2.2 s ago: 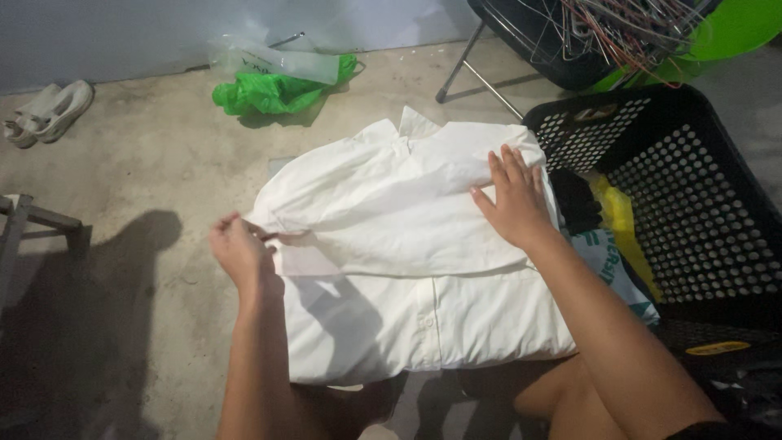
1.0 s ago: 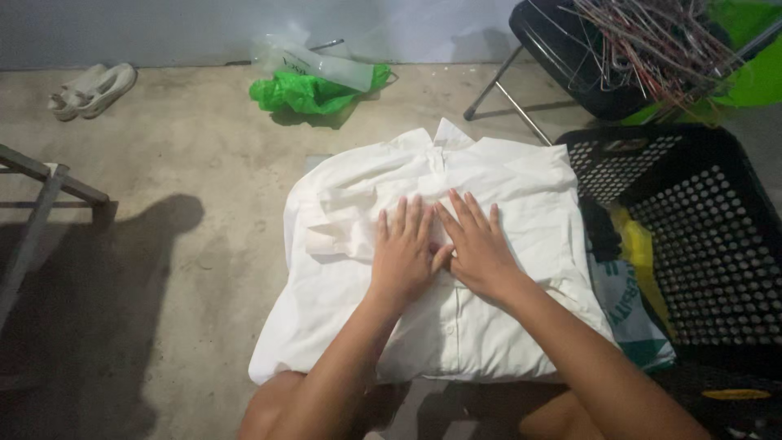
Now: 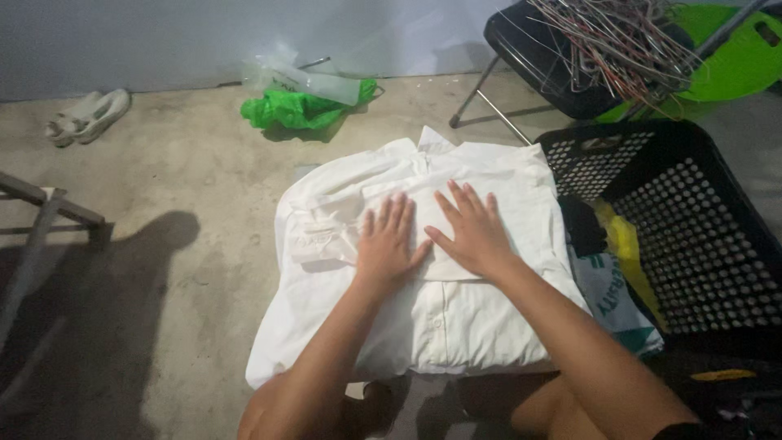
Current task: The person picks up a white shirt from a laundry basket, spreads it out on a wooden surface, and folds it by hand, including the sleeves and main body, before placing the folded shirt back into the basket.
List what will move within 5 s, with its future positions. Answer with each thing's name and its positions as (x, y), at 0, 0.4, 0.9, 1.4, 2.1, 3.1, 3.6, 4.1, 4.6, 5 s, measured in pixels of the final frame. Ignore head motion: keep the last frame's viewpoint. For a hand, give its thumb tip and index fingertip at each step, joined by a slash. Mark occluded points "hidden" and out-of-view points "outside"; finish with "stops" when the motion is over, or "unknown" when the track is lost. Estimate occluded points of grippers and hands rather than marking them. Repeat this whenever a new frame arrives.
left hand: (428, 241)/(407, 197) (319, 205)/(293, 194) (304, 194)/(289, 200) (323, 225)/(320, 243) (320, 210)/(276, 183) (320, 254)/(304, 205) (328, 249)/(321, 226) (334, 250)/(331, 246) (330, 232)/(336, 222) (338, 229)/(338, 221)
right hand: (430, 232)/(440, 193) (468, 212)/(490, 175) (468, 213)/(491, 177) (468, 214)/(492, 177) (472, 216)/(483, 183) (346, 243)/(330, 228) (353, 232)/(354, 224) (349, 223)/(350, 214) (372, 216)/(370, 211) (372, 214)/(370, 210)

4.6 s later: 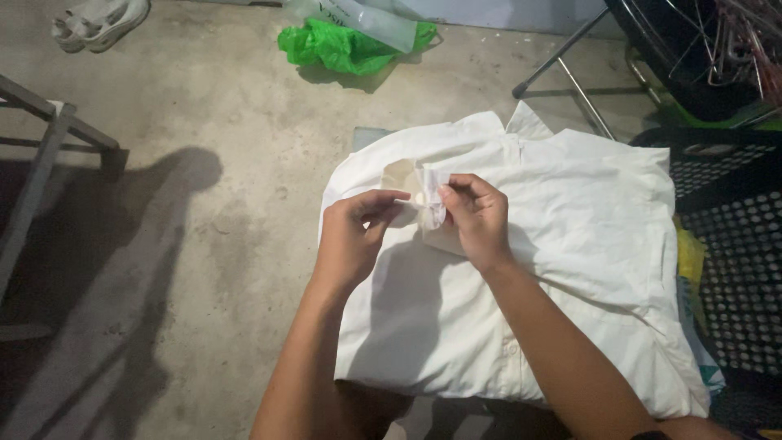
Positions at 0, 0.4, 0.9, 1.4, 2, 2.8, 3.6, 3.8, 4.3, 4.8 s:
left hand: (397, 209)/(405, 197) (408, 206)/(407, 195) (412, 206)/(412, 197) (420, 210)/(413, 207) (410, 199)/(408, 193) (410, 205)/(406, 195) (410, 217)/(413, 205) (414, 209)/(419, 200) (411, 207)/(408, 190) (421, 212)/(401, 203)
right hand: (443, 192)/(440, 185) (445, 191)/(442, 184) (440, 195)/(434, 192) (432, 209)/(426, 201) (428, 207)/(420, 201) (425, 208)/(423, 202) (436, 218)/(426, 211) (434, 218)/(429, 211) (423, 222)/(418, 217) (422, 216)/(425, 206)

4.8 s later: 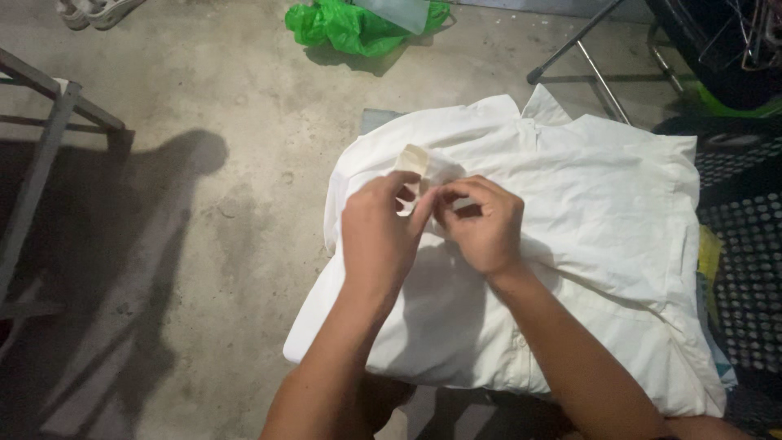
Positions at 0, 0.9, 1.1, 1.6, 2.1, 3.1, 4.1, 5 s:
left hand: (435, 192)/(414, 182) (421, 178)/(386, 178) (420, 177)/(383, 180) (436, 189)/(424, 188) (424, 182)/(423, 182) (418, 192)/(413, 190) (412, 200)/(416, 215) (414, 182)/(405, 188)
right hand: (435, 197)/(439, 186) (429, 199)/(433, 185) (431, 200)/(436, 188) (438, 197)/(443, 190) (437, 197)/(434, 192) (437, 200)/(432, 198) (425, 215)/(423, 201) (423, 198)/(418, 197)

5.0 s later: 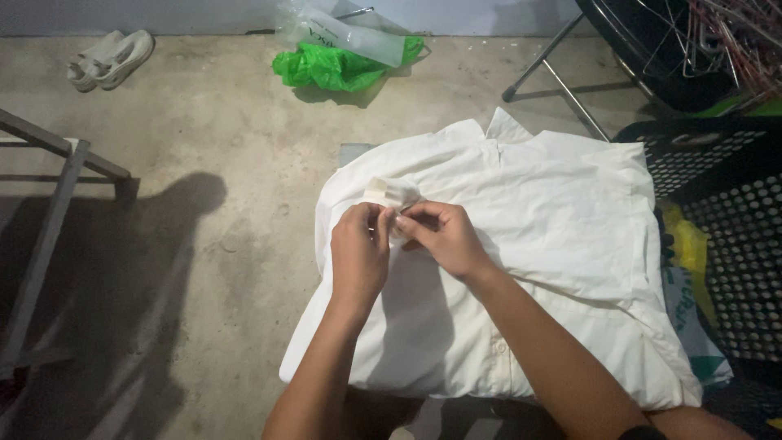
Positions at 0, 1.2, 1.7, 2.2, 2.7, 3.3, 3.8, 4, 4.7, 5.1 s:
left hand: (389, 208)/(383, 214) (372, 227)/(350, 174) (351, 214)/(310, 187) (443, 263)/(406, 198) (445, 246)/(410, 188) (354, 202)/(331, 200) (367, 177)/(365, 172) (462, 154)/(446, 141) (484, 212)/(462, 218) (488, 210)/(468, 205)
right hand: (401, 222)/(397, 221) (494, 180)/(525, 147) (522, 216)/(550, 167) (564, 227)/(600, 181) (520, 240)/(544, 189) (523, 180)/(511, 147) (513, 173)/(504, 145) (547, 163)/(509, 145) (592, 193)/(624, 161) (503, 218)/(539, 179)

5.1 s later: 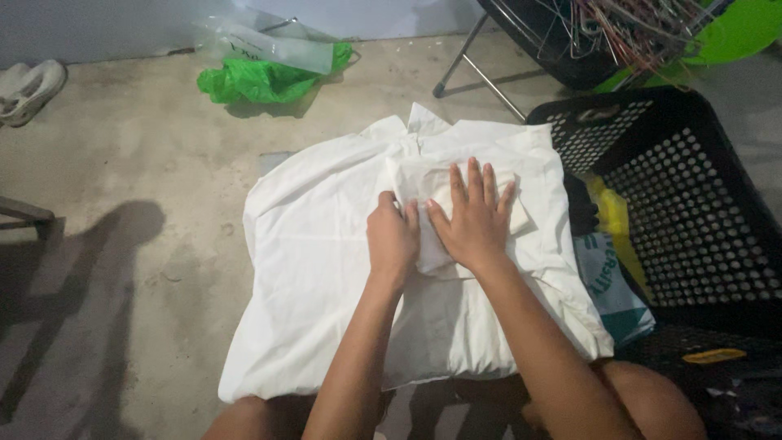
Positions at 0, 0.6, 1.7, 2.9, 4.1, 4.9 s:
white long-sleeved shirt: (409, 254) (410, 250) (408, 251) (394, 248) stops
left hand: (413, 200)/(395, 198) (407, 192)/(400, 207) (414, 174)/(395, 183) (417, 181)/(394, 172) (487, 250)/(435, 167) (484, 250)/(434, 168)
right hand: (430, 206)/(457, 165) (477, 182)/(511, 154) (522, 170)/(533, 163) (532, 180)/(543, 172) (466, 203)/(493, 157) (482, 184)/(512, 139)

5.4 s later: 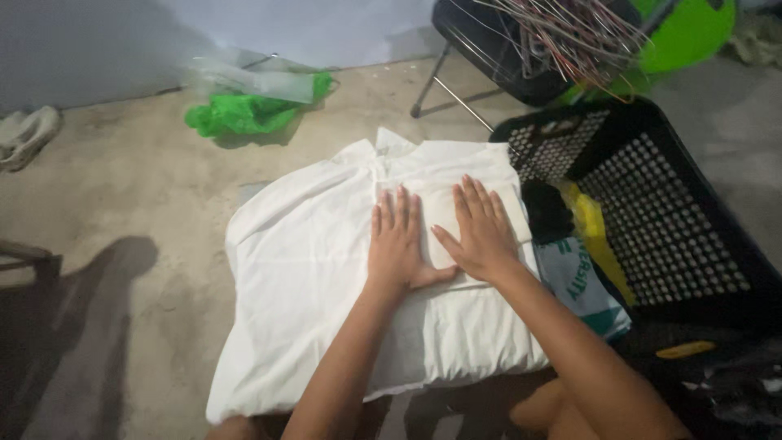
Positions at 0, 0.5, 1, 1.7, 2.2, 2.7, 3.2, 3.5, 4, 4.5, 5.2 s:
white long-sleeved shirt: (379, 268) (390, 268) (391, 275) (391, 274) (404, 267) (400, 263) (384, 275) (381, 278) (395, 270) (380, 272) (375, 276)
left hand: (455, 271)/(410, 197) (366, 275)/(335, 226) (292, 246)/(291, 228) (270, 227)/(267, 225) (286, 235)/(256, 233) (276, 249)/(247, 240) (154, 223)/(156, 228) (165, 217)/(174, 242) (264, 295)/(244, 267) (164, 244)/(162, 256) (250, 293)/(200, 255)
right hand: (436, 230)/(458, 183) (434, 225)/(457, 179) (345, 285)/(350, 239) (302, 257)/(291, 217) (311, 210)/(308, 204) (312, 205)/(309, 198) (259, 343)/(258, 290) (255, 338)/(259, 290) (288, 269)/(286, 250) (232, 380)/(241, 317) (323, 266)/(342, 258)

